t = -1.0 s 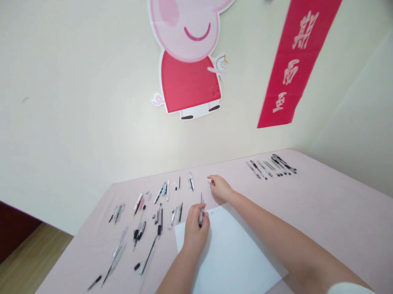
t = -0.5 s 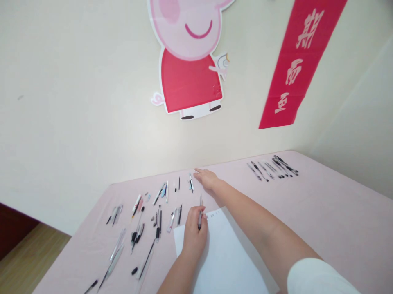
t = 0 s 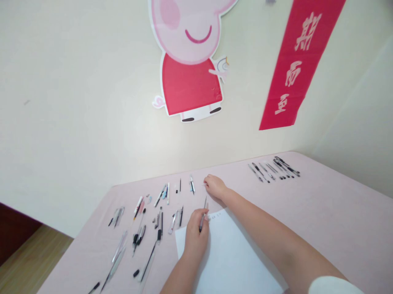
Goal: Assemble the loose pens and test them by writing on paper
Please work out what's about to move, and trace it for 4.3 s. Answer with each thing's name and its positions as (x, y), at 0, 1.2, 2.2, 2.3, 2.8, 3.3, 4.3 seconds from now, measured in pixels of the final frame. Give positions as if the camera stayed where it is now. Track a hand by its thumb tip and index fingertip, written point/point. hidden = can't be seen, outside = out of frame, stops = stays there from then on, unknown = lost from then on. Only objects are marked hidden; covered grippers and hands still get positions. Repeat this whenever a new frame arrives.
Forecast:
clear pen cap: (205, 182) (217, 200) (215, 193) (214, 193) (213, 195) (213, 197) (200, 195)
left hand: (206, 217)/(209, 213) (206, 216)/(211, 213) (209, 219)/(214, 214) (209, 219)/(215, 214) (208, 219)/(215, 215) (209, 221)/(216, 217) (204, 220)/(196, 202)
right hand: (207, 185)/(204, 185) (220, 205)/(216, 204) (214, 190)/(213, 189) (213, 191)/(212, 190) (213, 192)/(212, 192) (212, 193)/(211, 193) (200, 220)/(206, 222)

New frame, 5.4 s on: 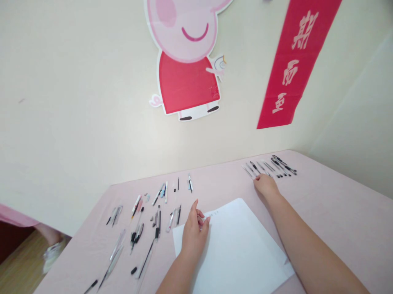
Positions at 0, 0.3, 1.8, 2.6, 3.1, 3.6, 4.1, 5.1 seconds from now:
white patterned pen barrel: (190, 181) (190, 181) (190, 181) (191, 181) (198, 182) (190, 202) (187, 209) (183, 210)
black ink refill: (190, 185) (190, 185) (190, 185) (190, 185) (190, 185) (190, 185) (190, 185) (200, 189)
left hand: (206, 218)/(198, 201) (206, 218)/(199, 202) (206, 220)/(208, 222) (205, 221)/(209, 223) (204, 218)/(207, 219) (195, 206)/(195, 203) (193, 207)/(195, 208) (190, 207)/(191, 207)
right hand: (257, 182)/(256, 182) (255, 179)/(256, 180) (234, 179)/(235, 181) (193, 187)/(195, 186) (200, 190)/(202, 190) (202, 210)/(203, 212) (201, 197)/(200, 200) (210, 198)/(208, 199)

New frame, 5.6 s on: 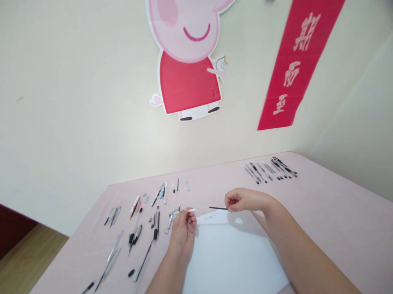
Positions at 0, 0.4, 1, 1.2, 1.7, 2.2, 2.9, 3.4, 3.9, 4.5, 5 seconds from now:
black ink refill: (216, 207) (215, 210) (215, 208) (216, 209) (209, 209) (197, 212) (188, 209) (186, 209) (187, 211) (186, 210) (189, 208)
small clear pen tip: (187, 182) (187, 182) (187, 182) (187, 182) (187, 182) (187, 182) (187, 182) (191, 183) (198, 188) (204, 192) (207, 203)
pale blue pen cap: (189, 189) (189, 189) (189, 189) (189, 189) (189, 189) (189, 189) (189, 189) (191, 190) (195, 192) (205, 200) (203, 198)
left hand: (189, 208)/(190, 209) (188, 207)/(190, 207) (188, 207)/(189, 208) (189, 207)/(191, 209) (198, 210)/(201, 209) (200, 211)/(202, 210) (189, 208)/(190, 207) stops
right hand: (231, 211)/(230, 211) (232, 212)/(229, 212) (232, 211)/(230, 211) (233, 211)/(230, 210) (219, 208)/(217, 206) (207, 213)/(206, 206) (190, 188)/(190, 181) (190, 189)/(191, 191) (201, 195)/(197, 191) (205, 194)/(203, 194) (207, 206)/(207, 204)

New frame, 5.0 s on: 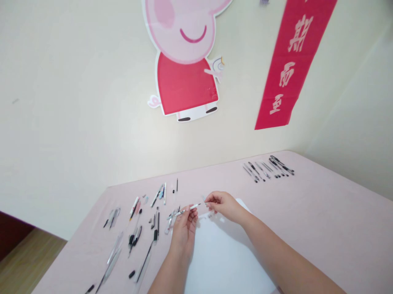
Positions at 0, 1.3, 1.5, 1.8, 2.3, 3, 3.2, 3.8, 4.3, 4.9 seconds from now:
white patterned pen barrel: (185, 210) (187, 212) (187, 212) (188, 212) (187, 212) (187, 212) (188, 213) (187, 212) (188, 213) (192, 214)
left hand: (190, 208)/(191, 207) (195, 209)/(195, 207) (195, 209)/(195, 207) (196, 209)/(197, 207) (197, 209)/(199, 208) (197, 209)/(199, 208) (198, 210)/(200, 209) (197, 209)/(199, 208) (198, 210)/(201, 209) (202, 213)/(203, 212)
right hand: (206, 205)/(206, 204) (203, 206)/(203, 206) (203, 206)/(204, 207) (204, 203)/(207, 214) (203, 201)/(206, 213) (202, 205)/(204, 210) (202, 203)/(207, 213) (203, 205)/(206, 212) (204, 205)/(207, 213) (204, 214)/(203, 214)

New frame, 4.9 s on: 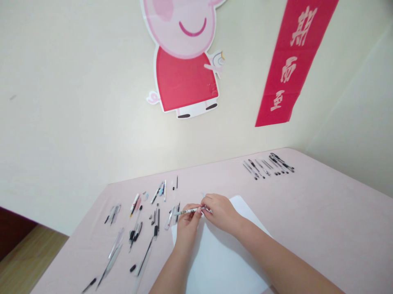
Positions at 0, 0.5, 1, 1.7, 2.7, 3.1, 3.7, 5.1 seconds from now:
white patterned pen barrel: (192, 211) (216, 188) (230, 194) (230, 200) (229, 201) (230, 200) (229, 200) (202, 210)
small clear pen tip: (207, 204) (208, 203) (220, 204) (220, 206) (219, 206) (220, 206) (221, 207) (207, 197)
left hand: (201, 209)/(202, 208) (200, 215)/(201, 208) (207, 231)/(219, 230) (208, 231)/(220, 229) (208, 232)/(218, 231) (209, 233)/(218, 230) (208, 233)/(220, 224) (206, 212)/(206, 208)
right hand: (204, 210)/(203, 210) (207, 198)/(209, 199) (220, 204)/(220, 204) (221, 207)/(221, 209) (222, 207)/(221, 209) (222, 208)/(222, 210) (223, 208)/(222, 210) (209, 202)/(201, 194)

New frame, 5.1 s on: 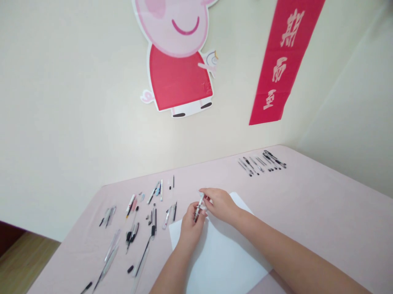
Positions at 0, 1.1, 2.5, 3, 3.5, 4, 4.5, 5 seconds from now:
white patterned pen barrel: (199, 207) (194, 201) (203, 200) (204, 200) (204, 201) (203, 200) (200, 201) (214, 186)
small clear pen tip: (203, 194) (199, 186) (212, 187) hidden hidden hidden hidden hidden
pale blue pen cap: hidden (208, 194) (216, 184) (214, 187) (211, 190) (210, 191) (205, 188) (217, 172)
left hand: (203, 209)/(203, 206) (194, 207)/(197, 203) (199, 211)/(201, 208) (199, 211)/(202, 208) (199, 210)/(202, 209) (199, 211)/(202, 210) (200, 209)/(201, 212) (205, 215)/(204, 215)
right hand: (206, 199)/(198, 192) (209, 191)/(209, 194) (216, 185)/(212, 182) (213, 188)/(210, 186) (210, 191)/(207, 189) (209, 191)/(205, 189) (197, 205)/(200, 209) (213, 182)/(212, 185)

